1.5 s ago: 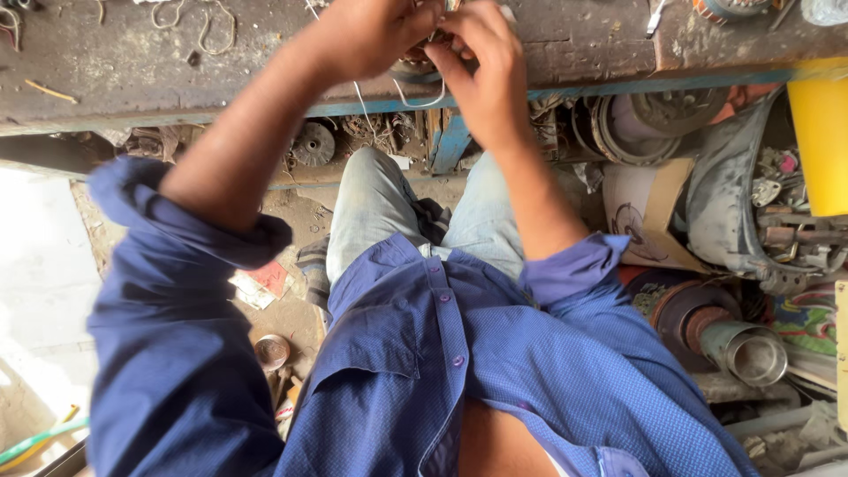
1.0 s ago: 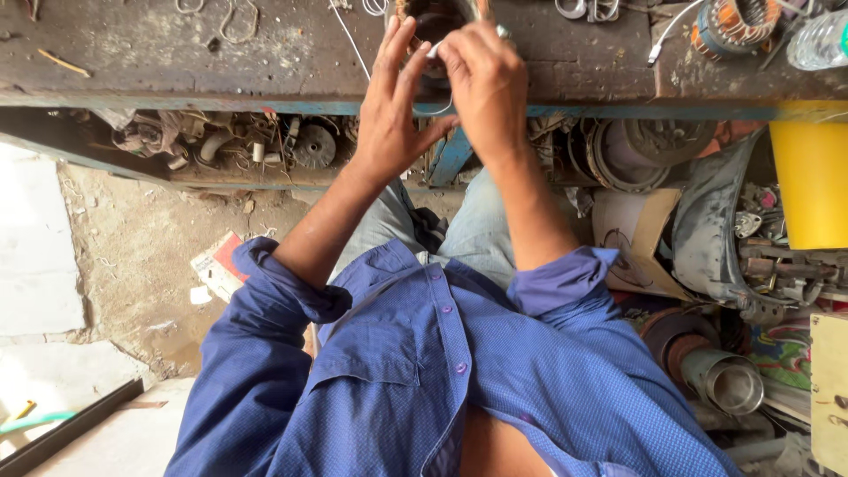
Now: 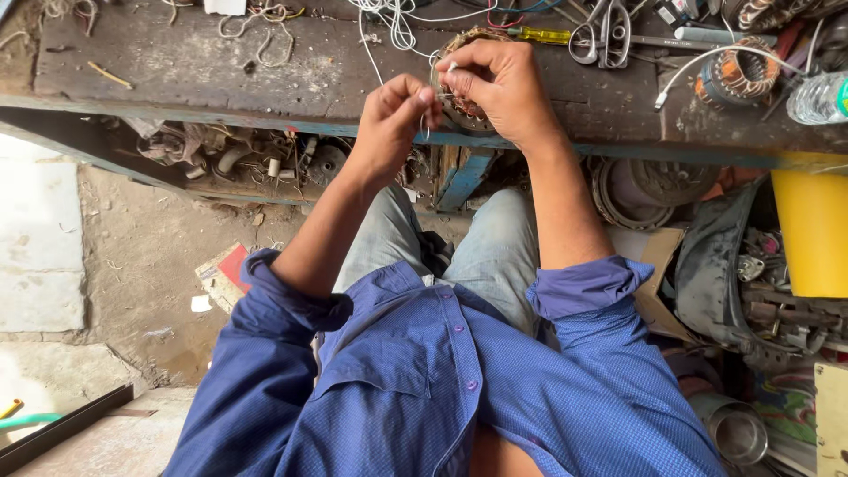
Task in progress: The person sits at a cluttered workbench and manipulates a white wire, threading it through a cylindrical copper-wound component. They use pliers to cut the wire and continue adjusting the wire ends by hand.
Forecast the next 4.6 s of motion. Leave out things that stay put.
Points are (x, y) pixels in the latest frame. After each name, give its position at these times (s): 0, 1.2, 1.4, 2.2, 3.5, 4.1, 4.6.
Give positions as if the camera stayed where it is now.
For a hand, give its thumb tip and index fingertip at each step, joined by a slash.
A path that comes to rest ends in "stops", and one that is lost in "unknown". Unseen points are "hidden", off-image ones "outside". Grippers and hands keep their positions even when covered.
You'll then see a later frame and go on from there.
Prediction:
long thin white wire: (431, 93) (433, 55) (436, 48) (437, 38) (440, 76) (446, 84) (446, 82)
left hand: (430, 92)/(430, 103) (455, 79)/(462, 82) (440, 62)/(447, 74) (455, 47)/(443, 47) (445, 77)/(441, 71) (444, 82)/(438, 84) (438, 74)/(439, 70)
right hand: (447, 76)/(443, 68) (453, 58)/(454, 44) (450, 80)/(460, 75) (452, 64)/(455, 39) (449, 70)/(445, 69) (450, 64)/(453, 67) (447, 68)/(460, 57)

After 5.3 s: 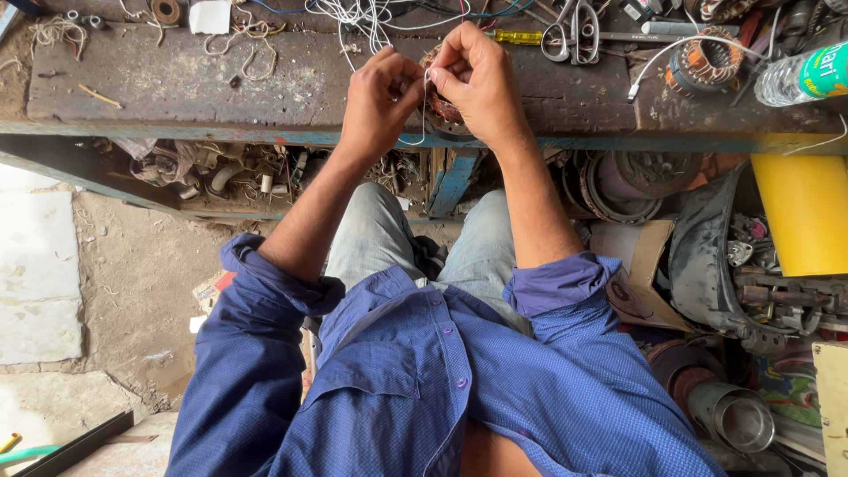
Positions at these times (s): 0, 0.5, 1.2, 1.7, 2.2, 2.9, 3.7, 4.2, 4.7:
left hand: (424, 82)/(417, 82) (426, 81)/(420, 84) (418, 59)/(426, 51) (428, 81)/(424, 76) (428, 69)/(420, 69) (416, 70)/(406, 58) (430, 81)/(428, 66) (420, 72)/(422, 75) (416, 69)/(418, 67)
right hand: (430, 70)/(444, 63) (434, 82)/(446, 77) (442, 59)/(438, 50) (439, 69)/(442, 63) (436, 75)/(439, 66) (430, 75)/(428, 69) (429, 68)/(428, 64) (425, 79)/(428, 75) (423, 67)/(429, 66)

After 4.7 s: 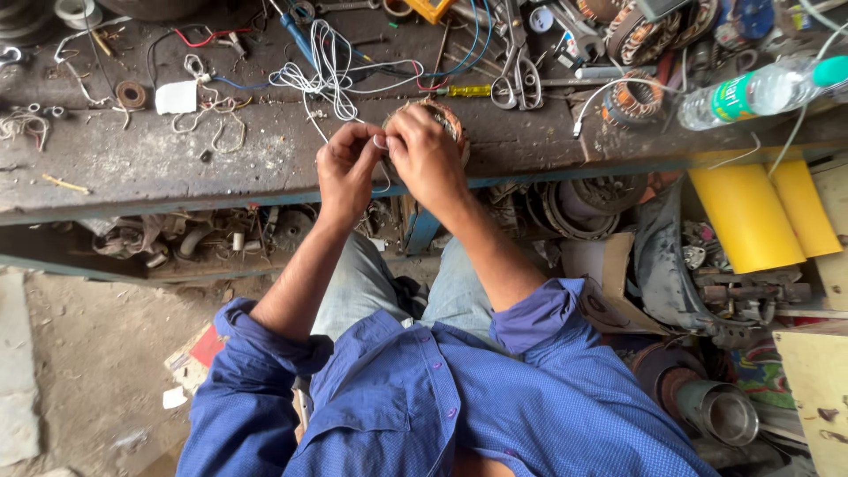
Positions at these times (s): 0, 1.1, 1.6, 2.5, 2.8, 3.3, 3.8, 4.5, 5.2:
long thin white wire: (379, 143) (351, 137) (352, 136) (371, 131) (374, 139) (384, 143) (379, 154) stops
left hand: (381, 136)/(383, 134) (345, 134)/(352, 135) (348, 134)/(354, 134) (359, 115)/(364, 104) (369, 146)/(367, 134) (382, 149)/(372, 153) (368, 150)/(368, 145) (375, 148)/(369, 152) (367, 143)/(365, 151)
right hand: (388, 136)/(393, 134) (381, 137)/(378, 137) (380, 127)/(379, 127) (382, 134)/(378, 130) (379, 134)/(377, 132) (381, 141)/(384, 139) (378, 148)/(381, 141) (379, 141)/(374, 138) (375, 144)/(370, 138)

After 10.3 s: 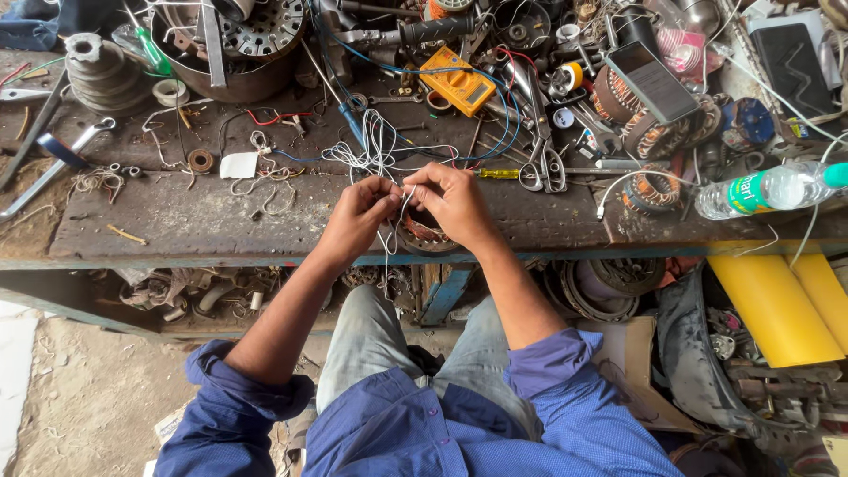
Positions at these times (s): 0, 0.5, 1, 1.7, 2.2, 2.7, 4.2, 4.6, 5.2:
copper-wound stator ring: (425, 225) (425, 225) (425, 225) (425, 225) (428, 211) (426, 248) (420, 199) stops
long thin white wire: (405, 197) (405, 198) (406, 197) (399, 203) (408, 214) (403, 207) (382, 141) (391, 121) (375, 143)
left hand: (398, 195)/(400, 200) (401, 202)/(402, 204) (394, 197)/(388, 193) (383, 212)/(377, 207) (409, 218)/(392, 195) (395, 213)/(394, 206) (424, 169)/(426, 162) (422, 167)/(423, 163) (426, 174)/(431, 168)
right hand: (411, 187)/(408, 184) (408, 187)/(407, 184) (409, 186)/(405, 181) (406, 190)/(403, 184) (419, 227)/(424, 164) (436, 280)/(463, 230) (444, 178)/(439, 172) (443, 174)/(444, 170) (453, 183)/(443, 180)

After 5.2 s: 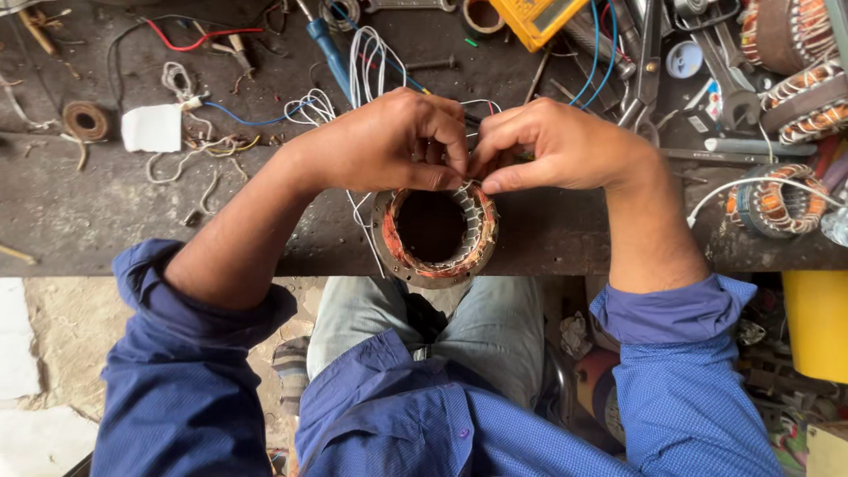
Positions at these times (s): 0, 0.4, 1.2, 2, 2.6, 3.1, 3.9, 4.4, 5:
long thin white wire: (364, 113) (367, 103) (357, 113) (370, 94) (376, 92) (422, 191) (426, 184) (457, 161) (437, 180)
left hand: (449, 187)/(457, 176) (443, 188)/(449, 180) (451, 189)/(455, 178) (449, 202)/(448, 189) (458, 205)/(461, 200) (447, 175)/(433, 162) (454, 180)/(458, 166) (469, 180)/(467, 172) (458, 173)/(451, 156)
right hand: (491, 190)/(476, 174) (487, 191)/(474, 178) (483, 181)/(485, 169) (482, 177)/(486, 167) (480, 176)/(479, 164) (472, 183)/(464, 170) (473, 182)/(479, 170) (477, 154)/(487, 142) (469, 186)/(457, 166)

